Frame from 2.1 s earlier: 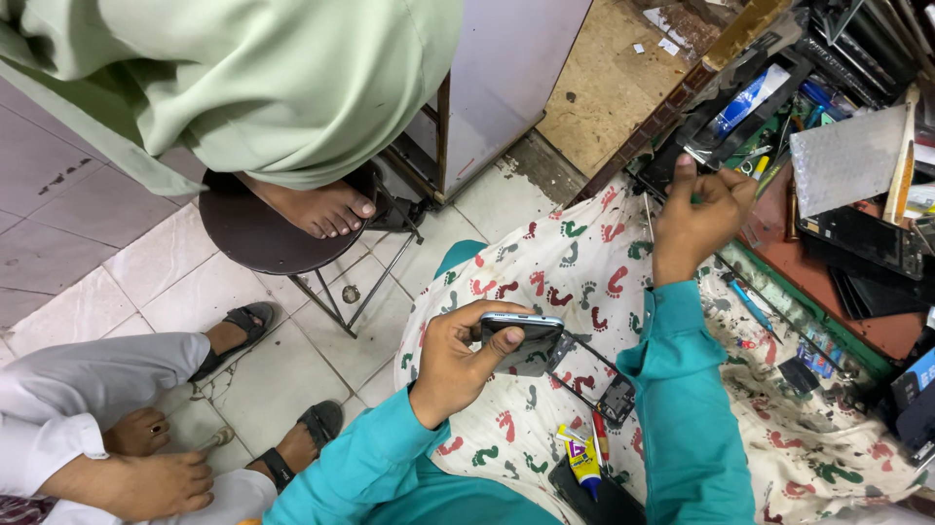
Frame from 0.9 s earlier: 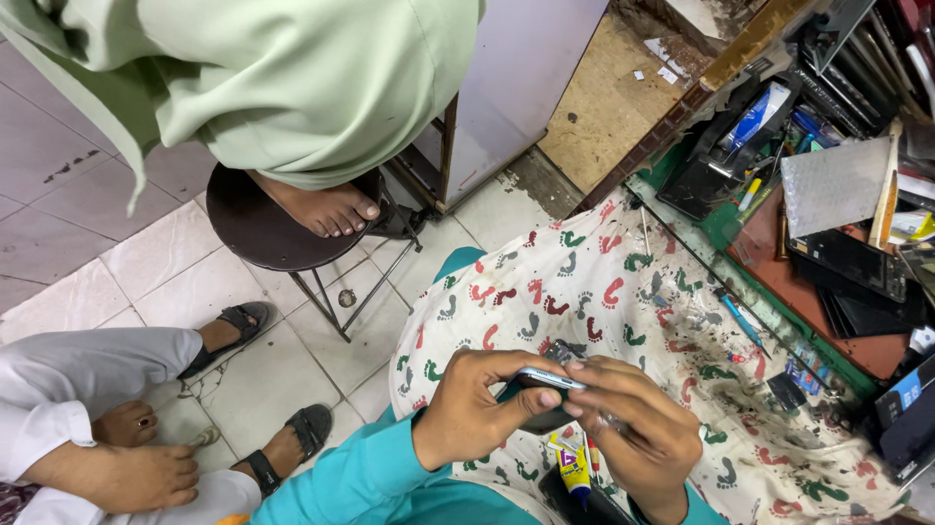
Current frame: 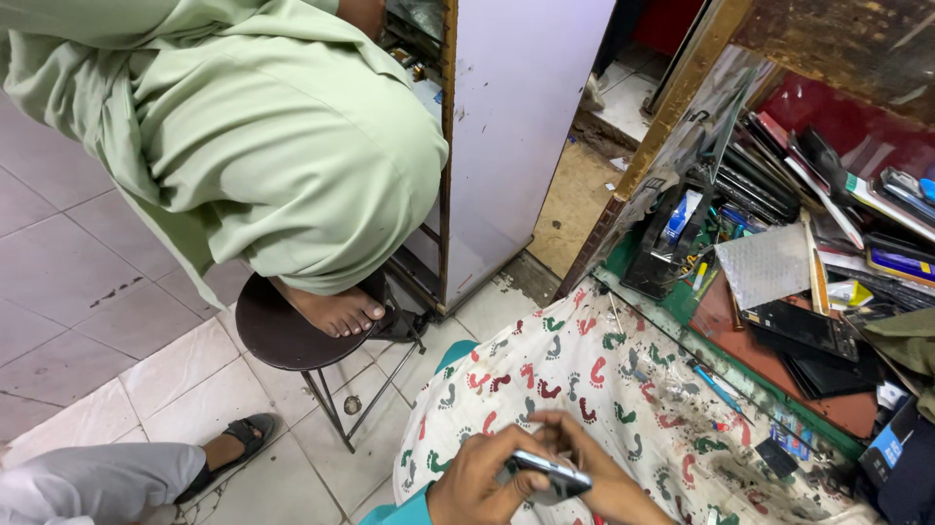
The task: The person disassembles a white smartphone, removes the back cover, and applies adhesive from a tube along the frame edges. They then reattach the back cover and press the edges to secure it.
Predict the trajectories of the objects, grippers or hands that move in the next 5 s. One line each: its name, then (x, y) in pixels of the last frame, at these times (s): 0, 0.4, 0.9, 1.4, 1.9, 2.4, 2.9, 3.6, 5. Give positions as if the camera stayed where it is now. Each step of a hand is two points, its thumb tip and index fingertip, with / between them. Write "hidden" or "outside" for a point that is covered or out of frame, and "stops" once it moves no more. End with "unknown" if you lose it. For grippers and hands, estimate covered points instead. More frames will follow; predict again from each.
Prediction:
smartphone with black screen: (549, 475) (525, 454) (515, 448) (519, 445) (545, 448) (531, 460) (527, 436) (510, 442) outside
left hand: (549, 476)/(544, 460) (527, 427)/(523, 424) (517, 424)/(513, 421) (532, 442)/(532, 420) (538, 471)/(532, 442) (526, 468)/(534, 423) (524, 430)/(521, 416) (512, 419)/(514, 405) (555, 482)/(571, 506)
right hand: (548, 456)/(542, 408) (672, 238)/(665, 240) (642, 267)/(643, 281) (560, 430)/(523, 421) (535, 448)/(592, 375) (540, 446)/(547, 398) (660, 248)/(669, 248) (643, 265)/(653, 281) (554, 521)/(596, 494)

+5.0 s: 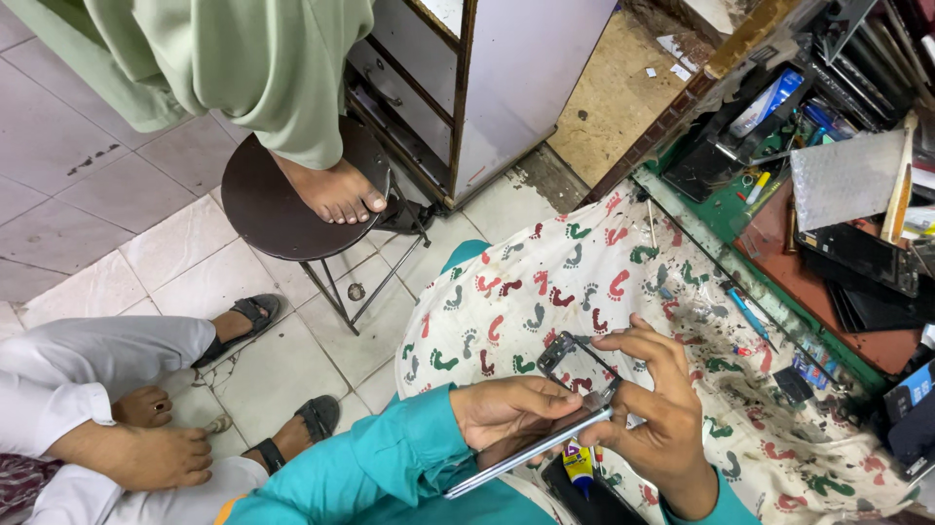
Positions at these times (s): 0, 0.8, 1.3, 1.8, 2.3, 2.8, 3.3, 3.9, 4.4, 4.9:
smartphone with black screen: (533, 443) (526, 390) (522, 375) (518, 362) (519, 379) (539, 431) (534, 389) (524, 368) (559, 321) (548, 346)
left hand: (573, 397)/(587, 420) (538, 325)/(560, 332) (538, 315)/(553, 320) (545, 331)/(525, 322) (548, 341)/(540, 339) (562, 389)/(596, 402) (566, 359)/(557, 326) (547, 330)/(534, 302) (564, 286)/(537, 259) (562, 327)/(519, 293)
right hand: (573, 440)/(622, 417) (763, 130)/(746, 130) (722, 165)/(727, 194) (549, 384)/(558, 385) (545, 395)/(564, 394) (549, 435)/(581, 410) (747, 162)/(746, 161) (699, 164)/(690, 193) (662, 419)/(633, 379) (600, 408)/(715, 392)

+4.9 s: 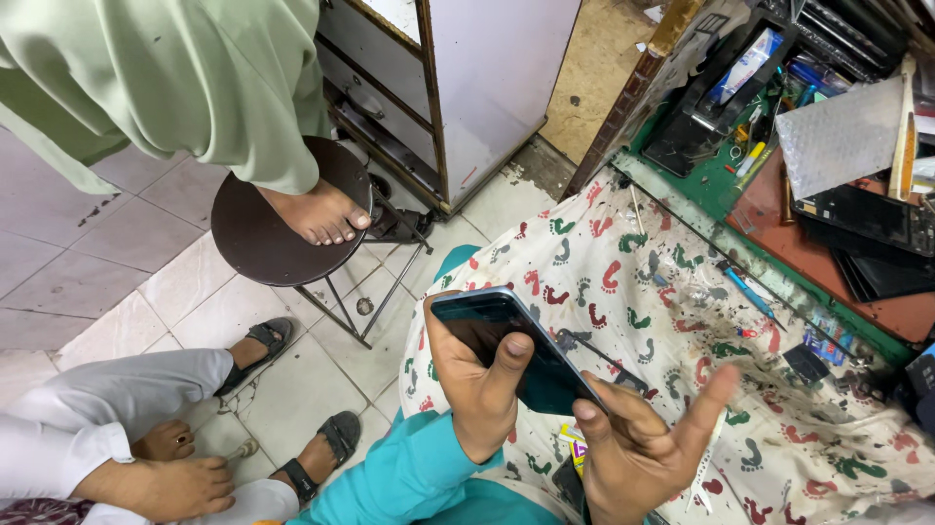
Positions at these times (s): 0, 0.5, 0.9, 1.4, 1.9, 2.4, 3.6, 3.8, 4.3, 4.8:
smartphone with black screen: (523, 353) (529, 360) (588, 325) (545, 389) (522, 358) (513, 329) (528, 369) (516, 362) (505, 361) (496, 346)
left hand: (523, 335)/(486, 302) (530, 335)/(499, 286) (545, 346)/(539, 299) (548, 384)/(564, 350) (528, 359)/(533, 330) (523, 330)/(522, 300) (529, 379)/(551, 341) (526, 371)/(546, 337) (516, 372)/(532, 339) (506, 354)/(517, 322)
right hand: (586, 410)/(706, 383) (568, 394)/(558, 349) (659, 352)/(644, 347) (709, 142)/(715, 135) (696, 122)/(695, 148) (682, 345)/(640, 338) (554, 389)/(547, 354) (606, 324)/(618, 281) (738, 92)/(722, 98) (689, 139)/(701, 161)

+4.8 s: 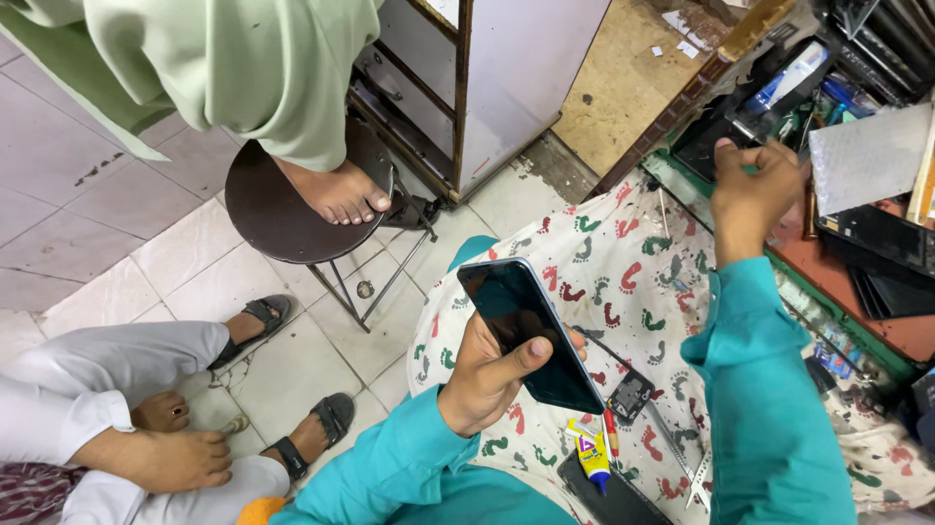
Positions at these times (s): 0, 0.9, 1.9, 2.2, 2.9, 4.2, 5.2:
smartphone with black screen: (530, 334) (529, 326) (516, 316) (556, 354) (563, 355) (543, 344) (531, 332)
left hand: (543, 343)/(551, 311) (548, 336)/(548, 304) (542, 328)/(541, 303) (585, 370)/(579, 340) (584, 359)/(577, 322) (571, 363)/(572, 332) (560, 350)/(555, 319)
right hand: (725, 137)/(735, 160) (547, 445)/(612, 407) (535, 467)/(559, 374) (549, 455)/(578, 359) (548, 435)/(577, 345) (544, 461)/(562, 367) (535, 459)/(558, 365)

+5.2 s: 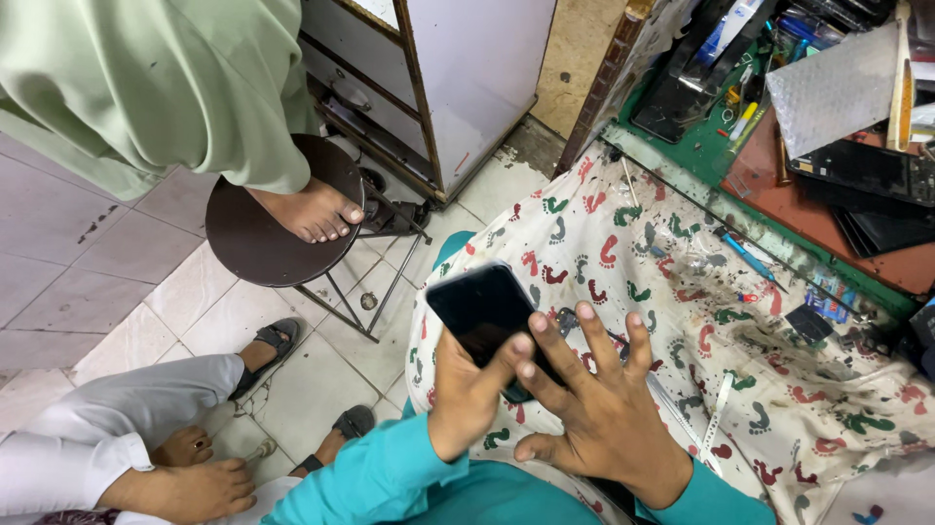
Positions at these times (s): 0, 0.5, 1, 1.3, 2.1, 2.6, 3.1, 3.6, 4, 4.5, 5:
smartphone with black screen: (494, 327) (518, 355) (504, 325) (504, 327) (494, 330) (493, 365) (509, 403) (514, 416) (550, 424) (540, 362) (535, 358)
left hand: (525, 341)/(520, 311) (544, 360)/(525, 318) (526, 335)/(518, 303) (529, 333)/(512, 294) (509, 340)/(511, 308) (531, 387)/(547, 364) (553, 421)/(549, 398) (561, 438)/(535, 402) (574, 459)/(564, 426) (557, 376)/(551, 369) (546, 363)/(557, 331)
right hand: (511, 452)/(518, 356) (519, 441)/(530, 343) (509, 440)/(518, 341) (505, 430)/(511, 334) (645, 457)/(598, 373) (569, 420)/(571, 390) (576, 418)/(750, 396) (607, 416)/(736, 361) (558, 417)/(561, 304) (701, 88)/(705, 81) (689, 102)/(692, 131)

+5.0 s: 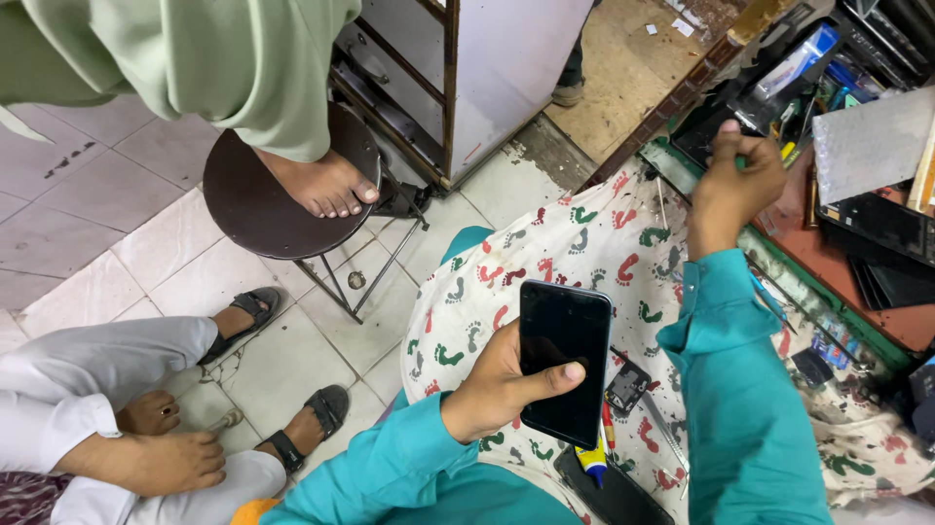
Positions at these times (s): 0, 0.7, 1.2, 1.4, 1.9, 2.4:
smartphone with black screen: (562, 363) (541, 349) (555, 360) (551, 367) (560, 422) (588, 480)
left hand: (577, 370)/(585, 338) (561, 359)/(542, 329) (568, 379)/(552, 350) (569, 382)/(554, 356) (582, 431)/(601, 412) (579, 498)/(595, 488)
right hand: (730, 119)/(727, 149) (615, 359)/(620, 353) (603, 371)/(626, 365) (615, 363)/(626, 359) (633, 431)/(643, 410) (606, 357)/(640, 355)

